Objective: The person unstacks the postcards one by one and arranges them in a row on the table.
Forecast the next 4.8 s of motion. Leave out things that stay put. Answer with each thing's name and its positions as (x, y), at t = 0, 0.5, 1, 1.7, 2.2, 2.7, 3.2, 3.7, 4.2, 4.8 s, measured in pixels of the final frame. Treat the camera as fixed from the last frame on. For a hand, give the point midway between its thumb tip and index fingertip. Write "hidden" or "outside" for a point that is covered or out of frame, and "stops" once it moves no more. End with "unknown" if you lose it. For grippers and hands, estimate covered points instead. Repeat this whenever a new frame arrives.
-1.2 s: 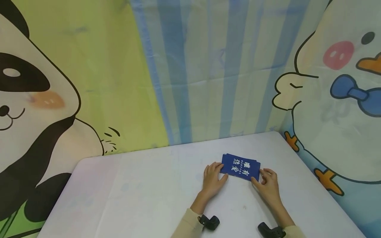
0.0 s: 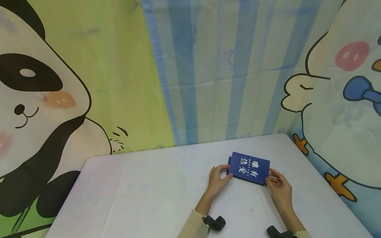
blue postcard with four large white characters: (249, 168) (248, 169) (248, 171) (248, 177) (249, 183) (251, 187) (257, 194) (262, 197) (263, 201) (264, 201)
left hand: (230, 171) (230, 171) (230, 175) (230, 183) (230, 188) (233, 194) (237, 200) (241, 206) (243, 209) (244, 211)
right hand: (268, 175) (268, 175) (268, 176) (268, 180) (269, 186) (272, 189) (278, 193) (282, 196) (284, 198) (285, 199)

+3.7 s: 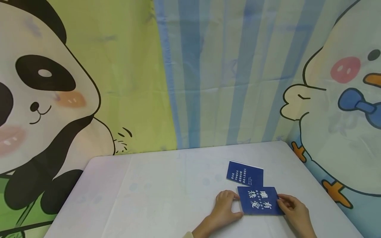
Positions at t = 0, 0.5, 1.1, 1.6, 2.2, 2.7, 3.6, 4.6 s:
left hand: (240, 208) (242, 211) (243, 213) (242, 212) (239, 206) (232, 190) (227, 180) (227, 180)
right hand: (280, 200) (282, 202) (283, 203) (282, 202) (282, 196) (271, 188) (263, 185) (262, 184)

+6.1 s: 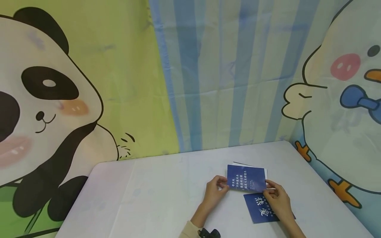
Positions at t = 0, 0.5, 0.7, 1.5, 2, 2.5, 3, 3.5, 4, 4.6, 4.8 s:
blue postcard with lines of small white text: (246, 178) (244, 181) (244, 183) (240, 188) (237, 193) (232, 196) (230, 199) (228, 204) (227, 207) stops
left hand: (227, 185) (225, 186) (224, 188) (221, 194) (217, 200) (213, 204) (211, 208) (209, 214) stops
right hand: (265, 186) (263, 190) (263, 191) (259, 195) (256, 198) (251, 201) (249, 203) (247, 208) (246, 210) stops

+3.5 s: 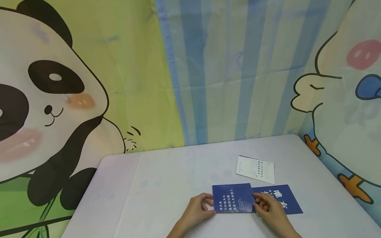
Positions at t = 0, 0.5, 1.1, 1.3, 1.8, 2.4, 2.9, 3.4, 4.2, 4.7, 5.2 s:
left hand: (214, 207) (213, 211) (212, 210) (213, 209) (211, 205) (211, 199) (215, 197) (218, 194) (229, 190) (233, 184) (235, 176)
right hand: (253, 202) (252, 204) (251, 207) (251, 207) (251, 207) (251, 205) (251, 206) (252, 204) (259, 199) (264, 192) (268, 185)

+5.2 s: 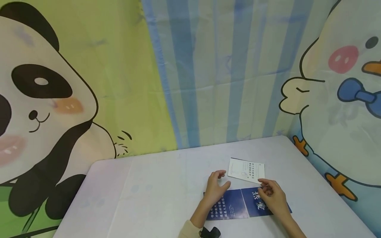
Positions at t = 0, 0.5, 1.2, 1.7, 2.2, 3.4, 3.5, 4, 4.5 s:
white postcard with dark text: (246, 171) (246, 171) (246, 171) (246, 171) (245, 171) (237, 172) (236, 172) (233, 175) (228, 178)
left hand: (227, 178) (229, 178) (229, 178) (229, 178) (228, 176) (219, 175) (218, 175) (214, 180) (211, 184)
right hand: (259, 186) (262, 181) (263, 184) (264, 183) (263, 182) (255, 180) (255, 180) (251, 182) (246, 184)

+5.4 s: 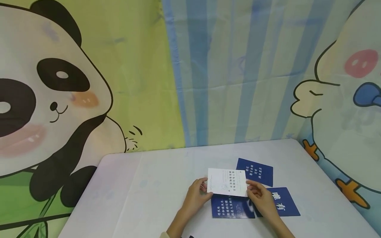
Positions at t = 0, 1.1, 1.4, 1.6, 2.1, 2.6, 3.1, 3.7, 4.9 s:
white postcard with dark text: (227, 182) (216, 189) (214, 190) (212, 192) (206, 194) (200, 197) (196, 198) (194, 200) (192, 201)
left hand: (209, 188) (197, 197) (195, 199) (193, 200) (188, 202) (182, 206) (178, 207) (176, 209) (174, 210)
right hand: (246, 188) (235, 194) (232, 196) (230, 197) (224, 199) (217, 202) (213, 204) (212, 206) (210, 207)

